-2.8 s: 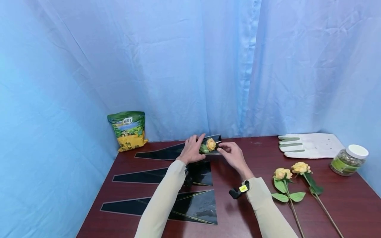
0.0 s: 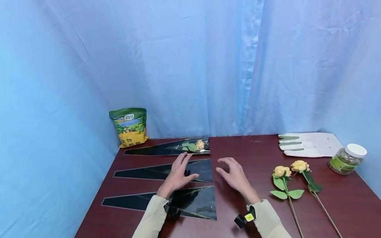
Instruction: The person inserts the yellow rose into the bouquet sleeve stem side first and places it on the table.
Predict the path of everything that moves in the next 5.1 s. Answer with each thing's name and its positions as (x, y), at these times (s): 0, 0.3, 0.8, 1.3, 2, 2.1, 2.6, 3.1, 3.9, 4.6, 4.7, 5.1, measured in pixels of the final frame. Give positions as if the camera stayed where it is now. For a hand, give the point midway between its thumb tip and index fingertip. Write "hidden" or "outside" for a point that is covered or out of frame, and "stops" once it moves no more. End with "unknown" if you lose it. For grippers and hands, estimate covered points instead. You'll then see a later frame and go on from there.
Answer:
left hand: (198, 163) (199, 171) (200, 177) unknown
right hand: (220, 164) (216, 169) (214, 171) (211, 170) (210, 161) stops

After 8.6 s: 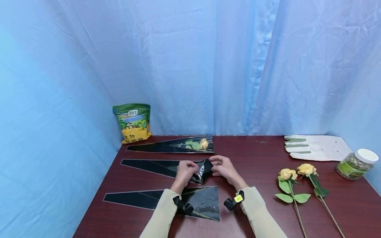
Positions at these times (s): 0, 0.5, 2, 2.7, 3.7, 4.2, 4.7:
yellow rose: (293, 198) (293, 198) (293, 198) (293, 198) (294, 198) (296, 194) (296, 186)
right hand: (214, 162) (216, 165) (286, 170) (299, 191) (297, 212) (298, 208) (295, 194)

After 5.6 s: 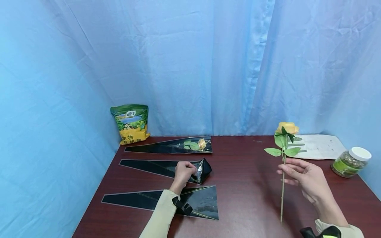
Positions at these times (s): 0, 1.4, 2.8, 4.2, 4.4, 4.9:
yellow rose: (284, 162) (258, 147) (231, 154) (217, 157) stops
left hand: (199, 170) (199, 169) (201, 165) (205, 159) stops
right hand: (285, 162) (254, 147) (230, 153) (216, 156) (216, 156) (219, 156)

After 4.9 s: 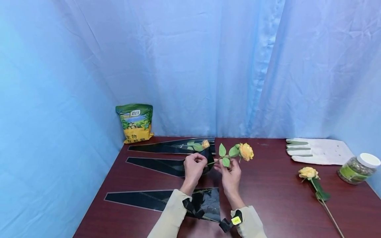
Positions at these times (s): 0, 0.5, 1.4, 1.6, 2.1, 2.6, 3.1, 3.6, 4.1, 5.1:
yellow rose: (221, 159) (221, 159) (219, 160) (223, 158) (220, 159) (215, 159) (213, 160) stops
right hand: (223, 158) (228, 156) (228, 157) (232, 155) (229, 157) (221, 159) (219, 160) stops

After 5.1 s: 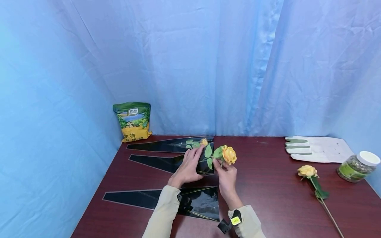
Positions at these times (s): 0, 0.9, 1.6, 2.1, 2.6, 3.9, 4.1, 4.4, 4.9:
yellow rose: (210, 158) (210, 160) (211, 163) (208, 163) (206, 164) (203, 163) stops
right hand: (216, 158) (228, 154) (233, 159) (230, 159) (228, 160) (224, 161) (224, 160) (222, 162) (219, 162)

